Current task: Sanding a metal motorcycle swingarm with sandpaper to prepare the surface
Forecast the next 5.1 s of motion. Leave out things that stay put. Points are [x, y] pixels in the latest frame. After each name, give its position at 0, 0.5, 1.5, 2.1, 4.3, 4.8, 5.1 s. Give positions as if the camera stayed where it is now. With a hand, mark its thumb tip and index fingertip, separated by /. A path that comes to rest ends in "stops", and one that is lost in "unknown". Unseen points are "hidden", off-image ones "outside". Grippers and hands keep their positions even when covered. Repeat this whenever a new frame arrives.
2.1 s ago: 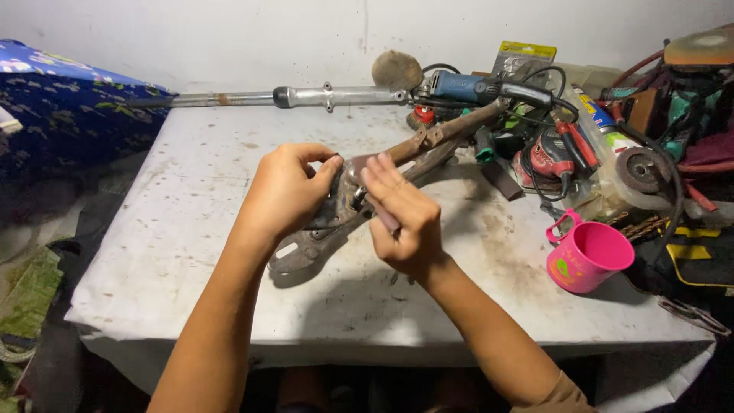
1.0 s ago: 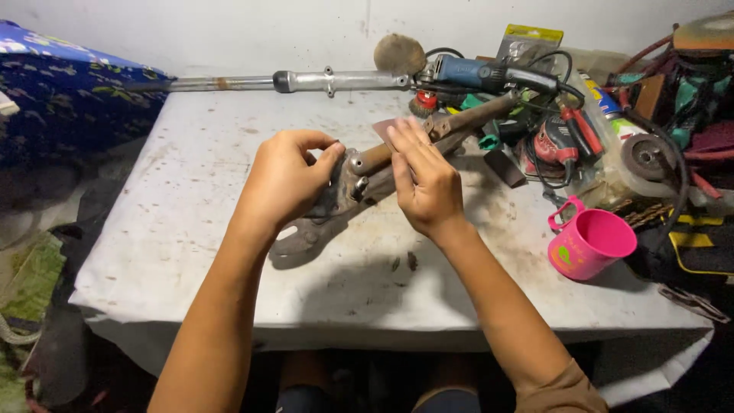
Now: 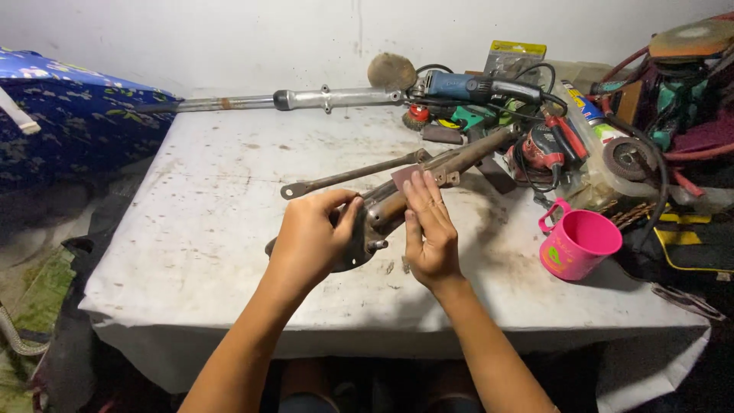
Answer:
rusty metal motorcycle swingarm: [438, 176] [441, 172] [430, 174] [448, 210] hidden [420, 151] [420, 151]
folded brown sandpaper: [407, 181] [405, 180] [385, 196] [417, 213] [443, 269] [423, 246] [437, 202]
left hand: [358, 202]/[365, 199] [360, 202]/[363, 198] [354, 200]/[362, 202] [381, 243]/[388, 218] unknown
right hand: [410, 213]/[403, 182] [410, 204]/[401, 180] [390, 231]/[376, 206] [424, 245]/[410, 219] [461, 276]/[448, 267] [440, 256]/[430, 241] [440, 215]/[438, 197]

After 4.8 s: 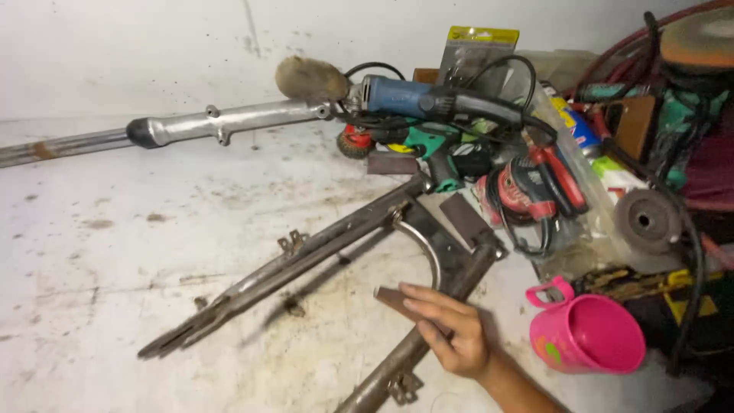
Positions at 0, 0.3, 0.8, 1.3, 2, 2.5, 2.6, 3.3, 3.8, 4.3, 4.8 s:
rusty metal motorcycle swingarm: [361, 287] [361, 287] [383, 249] [383, 179] [341, 132] [346, 121] [354, 125] [349, 139] [327, 137] [350, 137] [278, 112]
folded brown sandpaper: [401, 305] [414, 240] [423, 260] [376, 195] [311, 158] [328, 125] [330, 133] [321, 161] [305, 170] [309, 147] [266, 165]
right hand: [424, 317]/[409, 298] [419, 256]/[415, 234] [428, 289]/[425, 263] [378, 235]/[374, 210] [348, 211]/[306, 152] [351, 179]/[323, 125] [355, 181]/[321, 128] [332, 196]/[306, 173] [300, 207]/[294, 185] [332, 175]/[304, 147] [308, 219]/[263, 165]

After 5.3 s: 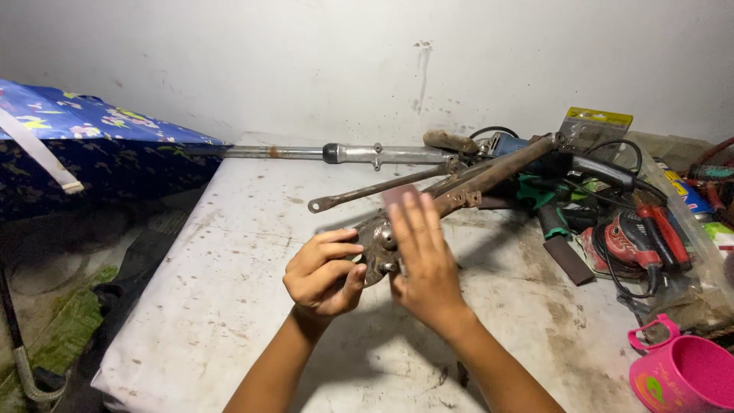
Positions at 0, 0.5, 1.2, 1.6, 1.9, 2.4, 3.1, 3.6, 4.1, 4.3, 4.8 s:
rusty metal motorcycle swingarm: [447, 201] [460, 201] [462, 210] [459, 201] [456, 205] [455, 213] [458, 199] [449, 195] [447, 196] [447, 194] [453, 194]
folded brown sandpaper: [400, 203] [418, 190] [401, 216] [415, 206] [407, 208] [388, 225] [415, 216] [411, 229] [392, 226] [416, 210] [430, 202]
left hand: [369, 264]/[360, 273] [368, 272]/[348, 269] [364, 282]/[350, 280] [376, 300]/[358, 268] [384, 301]/[359, 269] [382, 290]/[365, 279] [370, 272]/[356, 264] [367, 263]/[349, 258] [369, 263]/[349, 259] [370, 263]/[349, 259] [373, 269]/[349, 262]
right hand: [408, 273]/[392, 210] [426, 255]/[417, 191] [398, 281]/[402, 221] [402, 258]/[412, 205] [411, 265]/[408, 208] [396, 283]/[394, 224] [410, 258]/[411, 216] [427, 250]/[401, 235] [418, 249]/[392, 234] [426, 243]/[399, 227] [440, 233]/[417, 215]

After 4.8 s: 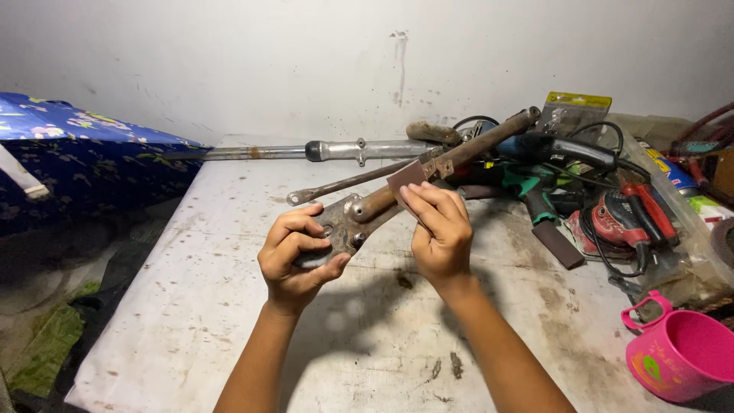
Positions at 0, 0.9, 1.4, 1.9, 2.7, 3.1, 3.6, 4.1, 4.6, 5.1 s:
folded brown sandpaper: [407, 182] [405, 183] [408, 181] [392, 191] [393, 185] [383, 192] [393, 180] [387, 180] [391, 180] [451, 199]
left hand: [350, 253]/[326, 249] [356, 259]/[330, 252] [351, 253]/[326, 248] [351, 251]/[325, 246] [353, 252]/[327, 247] [357, 258]/[331, 252] [359, 262]/[333, 255] [359, 261]/[333, 255] [352, 259]/[327, 240] [359, 280]/[323, 235]
right hand: [420, 215]/[395, 197] [413, 220]/[391, 201] [412, 221]/[395, 197] [410, 226]/[390, 199] [414, 220]/[395, 193] [397, 237]/[382, 199] [412, 228]/[387, 187] [408, 231]/[379, 194] [409, 228]/[383, 197] [457, 212]/[476, 182]

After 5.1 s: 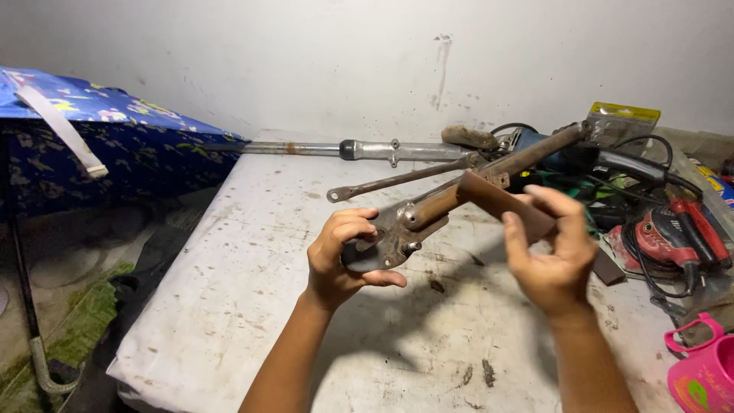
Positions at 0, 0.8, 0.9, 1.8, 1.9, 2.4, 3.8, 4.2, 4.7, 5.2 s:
rusty metal motorcycle swingarm: [479, 178] [466, 194] [463, 181] [465, 166] [468, 172] [472, 167] [470, 171] [473, 168] [466, 174] [466, 179]
folded brown sandpaper: [502, 204] [454, 252] [441, 240] [425, 206] [397, 212] [423, 209] [417, 209] [420, 211] [415, 211] [430, 246]
left hand: [406, 280]/[372, 232] [405, 284]/[371, 239] [398, 268]/[362, 227] [388, 264]/[354, 207] [392, 269]/[357, 210] [390, 270]/[357, 202] [386, 276]/[357, 200] [387, 278]/[358, 204] [384, 275]/[360, 207] [390, 279]/[363, 214]
right hand: [508, 218]/[532, 189] [452, 250]/[452, 217] [434, 235]/[426, 204] [402, 217]/[400, 208] [389, 220]/[386, 209] [409, 221]/[399, 214] [395, 226]/[395, 205] [401, 228]/[401, 183] [391, 221]/[413, 188] [409, 233]/[422, 232]

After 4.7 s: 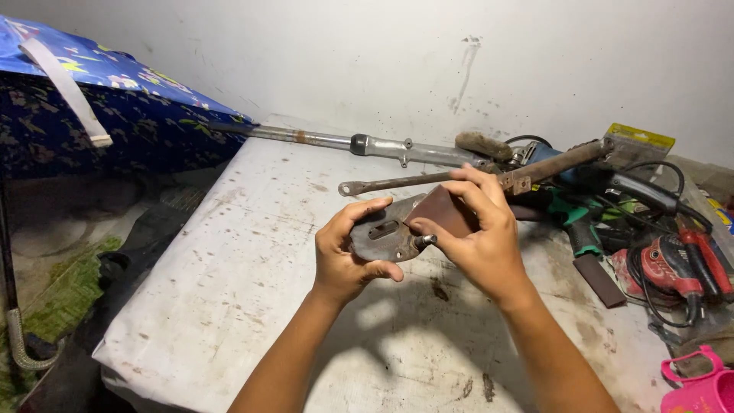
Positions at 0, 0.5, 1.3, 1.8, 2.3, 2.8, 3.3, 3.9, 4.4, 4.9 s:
rusty metal motorcycle swingarm: [505, 184] [503, 189] [516, 203] [516, 197] [494, 165] [490, 152] [518, 181] stops
folded brown sandpaper: [442, 216] [453, 253] [464, 273] [494, 262] [466, 235] [441, 197] [463, 216] [464, 222] [455, 212] [479, 256]
left hand: [407, 281]/[385, 207] [413, 285]/[387, 214] [425, 297]/[397, 228] [420, 286]/[395, 222] [379, 211]/[358, 194] [369, 192]/[350, 185] [395, 206]/[379, 203] [393, 196]/[379, 195] [389, 191]/[376, 191] [388, 184]/[375, 184]
right hand: [416, 224]/[442, 192] [432, 239]/[446, 238] [439, 253]/[455, 259] [490, 255]/[488, 249] [458, 221]/[463, 212] [419, 190]/[431, 188] [440, 206]/[445, 198] [439, 208]/[446, 203] [436, 198]/[447, 195] [462, 246]/[464, 234]

